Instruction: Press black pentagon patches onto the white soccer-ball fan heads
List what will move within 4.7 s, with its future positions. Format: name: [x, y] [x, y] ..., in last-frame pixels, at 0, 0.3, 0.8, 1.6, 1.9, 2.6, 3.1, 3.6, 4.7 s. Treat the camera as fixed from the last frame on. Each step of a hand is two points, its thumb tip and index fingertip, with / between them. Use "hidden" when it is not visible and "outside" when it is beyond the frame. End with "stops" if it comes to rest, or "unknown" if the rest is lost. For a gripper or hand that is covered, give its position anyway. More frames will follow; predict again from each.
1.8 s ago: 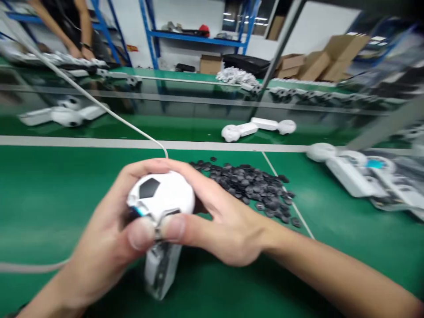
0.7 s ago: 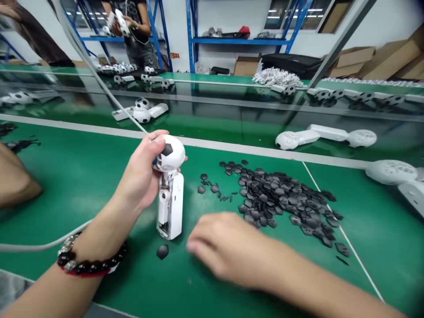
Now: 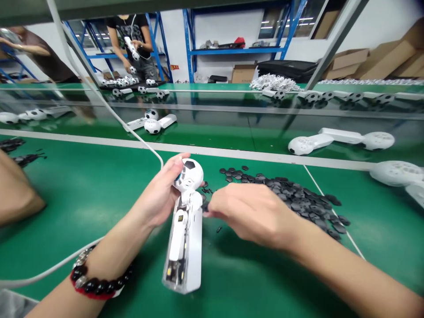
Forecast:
white soccer-ball handheld fan: [185, 221] [201, 233] [207, 225] [207, 229] [207, 230] [200, 232] [211, 230] [202, 226] [197, 235]
black pentagon patch: [206, 206] [219, 198] [207, 189] [206, 194] [205, 193] [209, 194] [208, 192] [214, 201] hidden
left hand: [186, 157]/[187, 156] [197, 167]/[202, 167] [192, 166]/[196, 165] [191, 167]/[197, 166] [194, 169]/[196, 167] [217, 183]/[201, 167] [226, 206]/[211, 172] [213, 185]/[203, 167] [220, 203]/[208, 176]
right hand: [207, 214]/[209, 219] [229, 196]/[226, 209] [208, 189]/[204, 185] [205, 192]/[209, 196] [203, 192]/[213, 194] [204, 195]/[217, 189] [211, 190]/[194, 168] [222, 194]/[214, 205] [210, 199]/[204, 181]

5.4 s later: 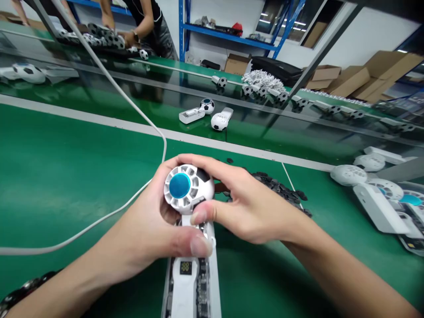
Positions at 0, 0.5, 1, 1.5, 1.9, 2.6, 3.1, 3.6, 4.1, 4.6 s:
white soccer-ball handheld fan: [189, 238] hidden [315, 132] stops
white soccer-ball handheld fan: [366, 195] [366, 195] [332, 193] [285, 189] [214, 210] [196, 198] [194, 187] [185, 191] [177, 203] [174, 204]
black pentagon patch: hidden hidden hidden hidden [260, 186] [209, 167] [207, 183] [161, 182] [157, 177] [158, 186]
left hand: [217, 238]/[194, 164] [198, 157]/[169, 131] unknown
right hand: [187, 214]/[168, 172] [188, 210]/[180, 165] [316, 151]/[322, 146] [299, 166]/[281, 177] [264, 191]/[268, 194] [201, 176]/[219, 166] [203, 182]/[220, 166] [216, 163]/[217, 170] [200, 182]/[202, 184] [206, 160]/[204, 146]

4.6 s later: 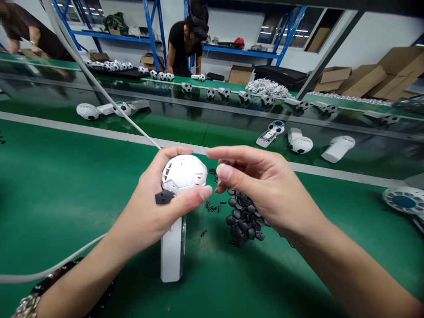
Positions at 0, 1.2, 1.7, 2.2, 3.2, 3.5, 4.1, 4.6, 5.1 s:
white soccer-ball handheld fan: [176, 215] [179, 190] [182, 191] [186, 187] [187, 226] [199, 235] [198, 237] [204, 232] [181, 237]
black pentagon patch: [164, 197] [153, 201] [158, 195] [163, 189] [212, 181] [202, 188] [203, 188] [212, 196] hidden
black pentagon patch: [218, 175] [196, 184] hidden hidden [193, 164] [202, 164] [204, 164] [206, 169] [191, 180]
left hand: [213, 186]/[192, 158] [196, 171]/[191, 160] unknown
right hand: [207, 173]/[204, 160] [195, 180]/[174, 154] [184, 189]/[180, 162] [181, 188]/[175, 159] [208, 175]/[201, 181] [201, 184]/[205, 176] [187, 191]/[192, 155] [202, 201]/[191, 159] [229, 182]/[227, 188]

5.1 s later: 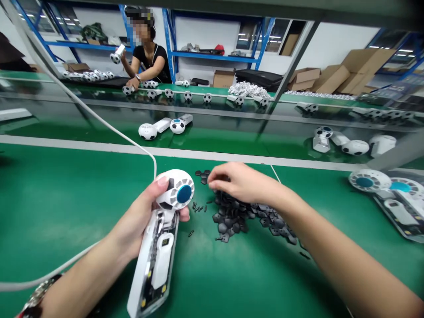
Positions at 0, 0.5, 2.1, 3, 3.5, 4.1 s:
white soccer-ball handheld fan: [161, 238] [164, 236] [157, 236] [168, 240] [165, 250] [166, 227]
black pentagon patch: hidden hidden hidden [195, 188] [188, 197] [172, 213]
left hand: [181, 176]/[184, 186] [170, 175]/[185, 184] [192, 249]/[169, 209] [167, 175]/[181, 180] [188, 194]/[195, 187] [162, 202]/[180, 176]
right hand: [211, 182]/[209, 187] [208, 196]/[207, 200] [146, 250]/[143, 201] [197, 189]/[198, 194] [192, 223]/[187, 214] [151, 220]/[161, 180]

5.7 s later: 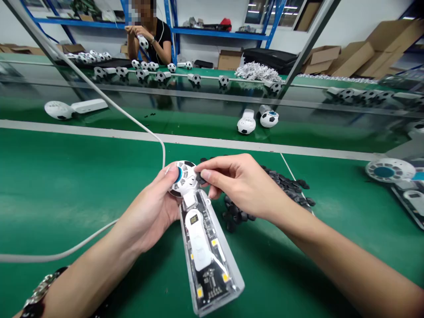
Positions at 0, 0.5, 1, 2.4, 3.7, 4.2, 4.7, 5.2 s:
white soccer-ball handheld fan: [201, 234] [202, 224] [178, 236] [185, 236] [260, 123] [260, 123] [314, 132] [313, 125]
white soccer-ball handheld fan: [402, 187] [402, 187] [402, 187] [402, 187] [402, 187] [376, 164] [200, 210] [200, 221]
black pentagon patch: [201, 178] [195, 182] [189, 186] [196, 198] hidden hidden hidden hidden
left hand: [180, 166]/[190, 168] [194, 169]/[181, 157] [193, 175]/[191, 164] [217, 226]/[193, 164] unknown
right hand: [199, 174]/[194, 181] [189, 187]/[199, 170] [181, 183]/[175, 169] [183, 210]/[168, 163] [301, 150]/[304, 139] [382, 169]/[367, 166] [299, 150]/[302, 147] [273, 184]/[275, 185]

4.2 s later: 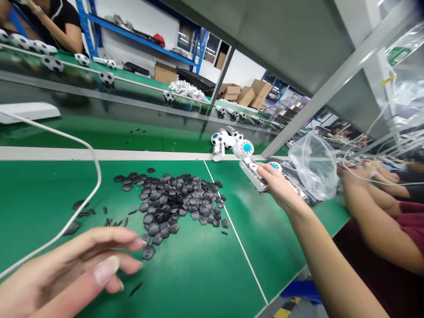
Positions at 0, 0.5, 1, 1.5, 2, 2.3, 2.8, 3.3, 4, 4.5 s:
white soccer-ball handheld fan: [218, 146] [220, 144] [201, 141] stops
white soccer-ball handheld fan: [250, 164] [59, 267] [50, 286] [34, 283] outside hidden hidden outside hidden hidden
black pentagon patch: hidden hidden [194, 188] [97, 176] [37, 220] [38, 218] hidden [27, 216] outside hidden
right hand: [253, 167]/[249, 166] [215, 158]/[217, 155] [193, 192]/[194, 193] [103, 173]/[79, 173] [43, 244]/[36, 236] [29, 225]/[8, 219] unknown

